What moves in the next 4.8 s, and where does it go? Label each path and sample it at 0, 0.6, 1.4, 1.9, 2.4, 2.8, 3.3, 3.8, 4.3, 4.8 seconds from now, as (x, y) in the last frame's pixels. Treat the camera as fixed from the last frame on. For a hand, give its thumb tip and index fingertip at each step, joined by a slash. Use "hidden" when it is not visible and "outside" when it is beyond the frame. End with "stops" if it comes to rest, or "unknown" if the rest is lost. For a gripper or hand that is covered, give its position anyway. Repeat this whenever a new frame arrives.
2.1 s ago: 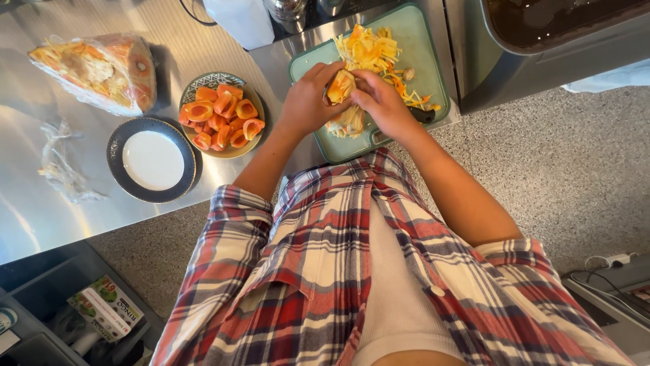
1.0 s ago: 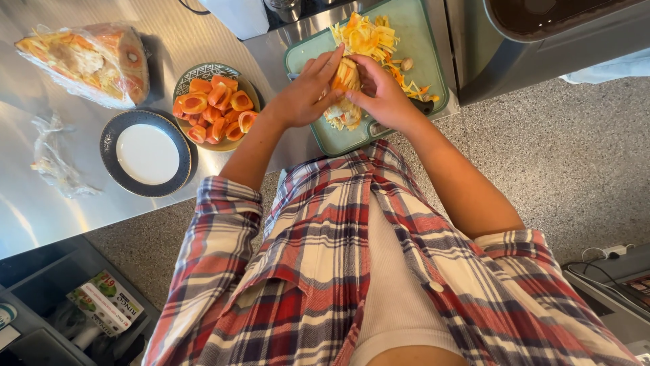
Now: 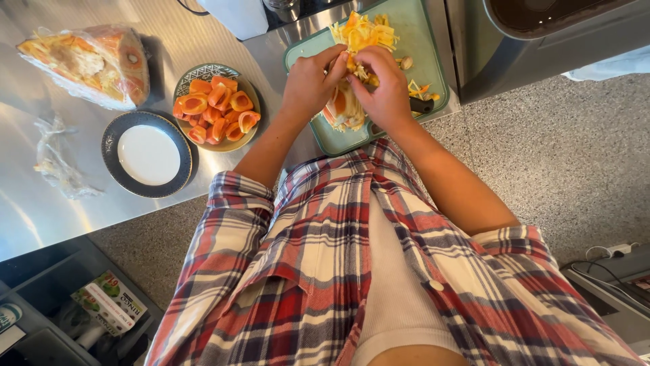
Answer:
left hand: (346, 55)/(346, 43) (337, 62)/(342, 45) (348, 76)/(343, 52) (347, 77)/(345, 52) (347, 77)/(342, 53) (347, 79)/(344, 54) (345, 78)/(337, 55) (346, 83)/(342, 56) stops
right hand: (351, 75)/(357, 55) (356, 71)/(361, 62) (357, 71)/(363, 64) (357, 75)/(364, 67) (357, 76)/(362, 69) (358, 78)/(363, 70) (367, 75)/(372, 67) (357, 77)/(364, 77) stops

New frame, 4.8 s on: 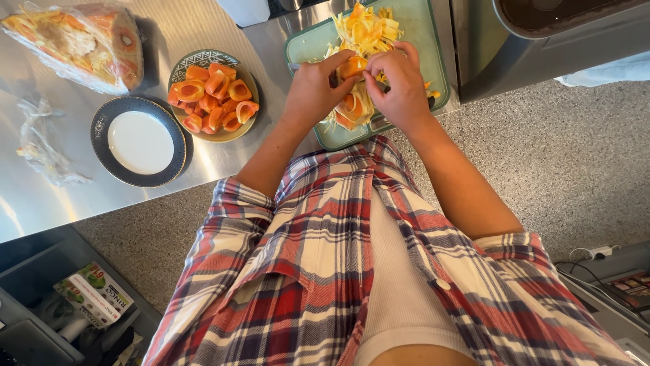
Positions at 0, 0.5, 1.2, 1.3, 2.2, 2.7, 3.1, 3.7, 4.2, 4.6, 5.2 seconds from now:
orange jackfruit pod: (353, 67) (356, 68) (354, 68) (356, 68) (358, 67) (351, 63) (361, 66) (365, 72) (369, 74) (370, 75) (407, 160)
fibrous jackfruit chunk with rind: (351, 103) (352, 104) (354, 104) (355, 105) (354, 105) (355, 101) (354, 93) (353, 90) (357, 93) (358, 92) (342, 76)
left hand: (355, 80)/(352, 52) (360, 80)/(352, 53) (359, 78)/(352, 53) (362, 79)/(354, 53) (361, 80)/(354, 54) (355, 75)/(347, 49) (357, 83)/(348, 40) (352, 81)/(349, 58) (352, 89)/(353, 63) (351, 89)/(352, 65) (333, 68)/(332, 45)
right hand: (367, 73)/(376, 73) (373, 71)/(384, 72) (377, 79)/(387, 77) (373, 77)/(386, 76) (373, 74)/(386, 71) (379, 97)/(394, 91) (356, 85)/(362, 48) (359, 80)/(357, 57) (369, 78)/(361, 62) (377, 74)/(362, 63) (393, 43)/(375, 42)

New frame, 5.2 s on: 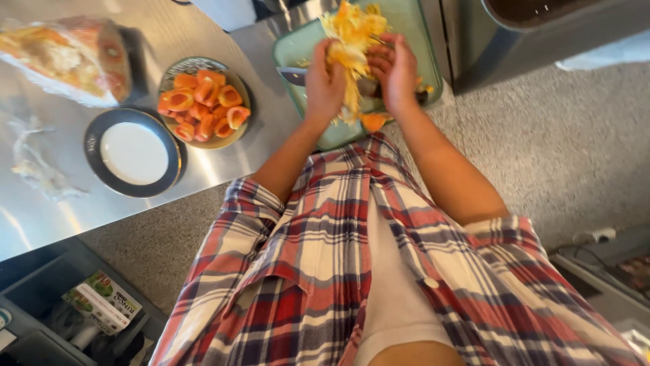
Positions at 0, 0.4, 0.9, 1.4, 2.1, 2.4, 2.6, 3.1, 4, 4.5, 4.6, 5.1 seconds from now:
orange jackfruit pod: (373, 121) (373, 121) (373, 121) (373, 121) (373, 121) (373, 121) (373, 121) (491, 148) (593, 113) (621, 74) (635, 65) (646, 50)
fibrous jackfruit chunk with rind: (349, 73) (346, 70) (350, 80) (354, 37) stops
left hand: (341, 67)/(340, 44) (335, 50)/(327, 27) (354, 70)/(340, 45) (384, 40)/(363, 0) (520, 159)/(514, 153) (504, 173)/(500, 162) (501, 166)/(502, 151) (489, 151)/(495, 142) (631, 114)/(633, 98) (639, 82)/outside outside outside
right hand: (401, 39)/(383, 38) (415, 118)/(410, 126) (479, 126)/(457, 133) (529, 183)/(509, 183) (551, 203)/(540, 201) (569, 203)/(557, 202) (566, 197)/(557, 194) (569, 194)/(560, 192) (584, 122)/(559, 117) (614, 82)/(588, 77) (629, 69)/(601, 64) (631, 67)/(606, 65)

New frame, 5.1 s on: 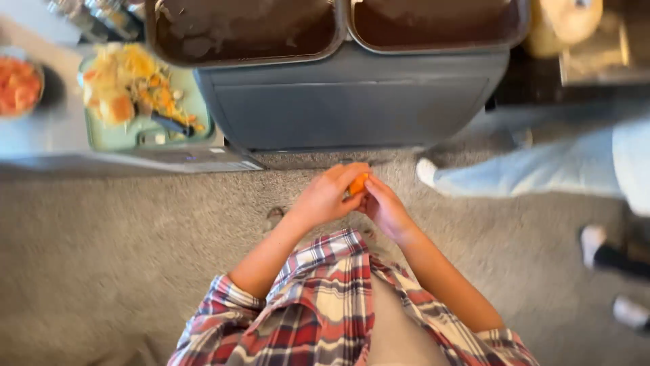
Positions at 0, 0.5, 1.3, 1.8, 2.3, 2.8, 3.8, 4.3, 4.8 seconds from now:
orange jackfruit pod: (357, 184) (339, 178) (312, 176) (314, 131) (313, 196) (350, 171) hidden hidden hidden
metal faucet lever: hidden hidden hidden hidden hidden (410, 38) (338, 24) stops
left hand: (362, 198)/(368, 171) (358, 174)/(357, 144) (335, 174)/(333, 147) (295, 109)/(333, 103) (292, 174)/(322, 163) (318, 161)/(340, 154) (396, 72)/(386, 63) (429, 72)/(417, 54) (419, 56)/(415, 59)
right hand: (372, 185)/(357, 183) (353, 160)/(339, 156) (339, 174)/(318, 155) (439, 84)/(404, 90) (446, 56)/(427, 66) (438, 9)/(437, 4) (394, 52)/(384, 48) (430, 68)/(408, 65) (427, 53)/(414, 57)

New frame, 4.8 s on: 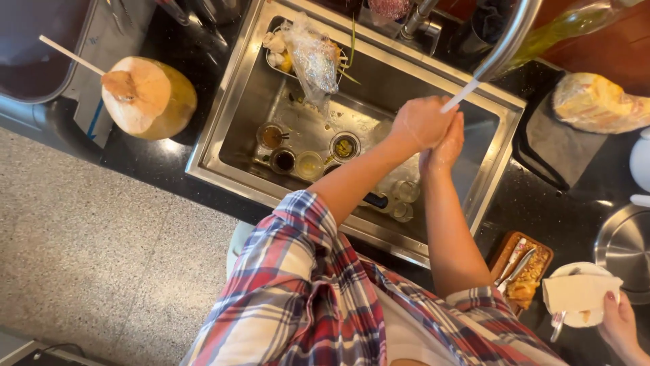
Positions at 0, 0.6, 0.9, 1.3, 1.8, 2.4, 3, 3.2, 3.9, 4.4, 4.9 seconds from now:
orange jackfruit pod: hidden (393, 143) (377, 134) (356, 142) (308, 237) (206, 302) (84, 271) (43, 236) outside outside outside
metal faucet lever: (434, 33) (408, 49) (391, 53) (361, 58) (361, 58) hidden hidden hidden hidden hidden hidden
left hand: (459, 111)/(448, 108) (411, 35)/(408, 51) (389, 5)/(407, 19) (309, 105)/(338, 99) (219, 273)/(252, 251) (202, 302)/(209, 284) (69, 278)/(76, 262) (29, 243)/(37, 231) outside outside outside
right hand: (465, 112)/(449, 105) (397, 119)/(388, 125) (379, 124)/(374, 116) (348, 148)/(342, 137) (323, 240)/(306, 228) (206, 317)/(181, 308) (105, 214)/(101, 208) (74, 190)/(72, 185) (14, 115)/outside outside outside

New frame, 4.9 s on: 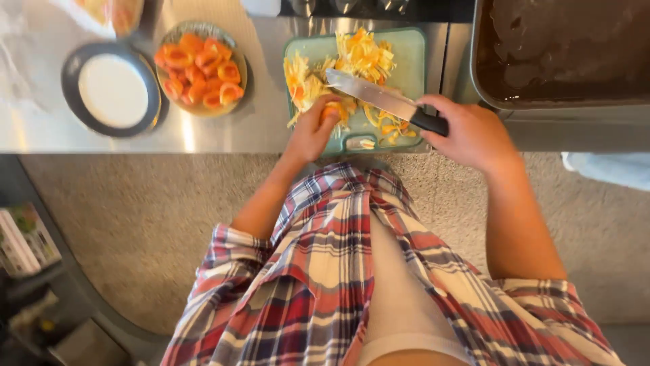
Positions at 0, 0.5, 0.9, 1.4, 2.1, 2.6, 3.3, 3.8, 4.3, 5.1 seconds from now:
orange jackfruit pod: (331, 113) (332, 94) (319, 77) (320, 66) (284, 73) (325, 90) (350, 100) (350, 109) (349, 109) (343, 108)
black-handled kitchen knife: (386, 100) (394, 76) (340, 76) (338, 71) (363, 97) (304, 82) stops
left hand: (335, 113)/(337, 101) (315, 88)/(336, 66) (312, 77)/(324, 47) (315, 67)/(323, 45) (273, 67)/(280, 52) (318, 91)/(328, 76) (344, 103)/(354, 85) (340, 104)/(352, 86) (344, 114)/(353, 88) (340, 109)/(344, 89)
right hand: (424, 138)/(422, 106) (385, 131)/(388, 119) (351, 128)/(360, 115) (346, 126)/(356, 108) (379, 131)/(386, 117) (359, 123)/(359, 105) (355, 107)/(350, 83) (356, 118)/(351, 93) (353, 121)/(347, 98) (338, 120)/(342, 95)

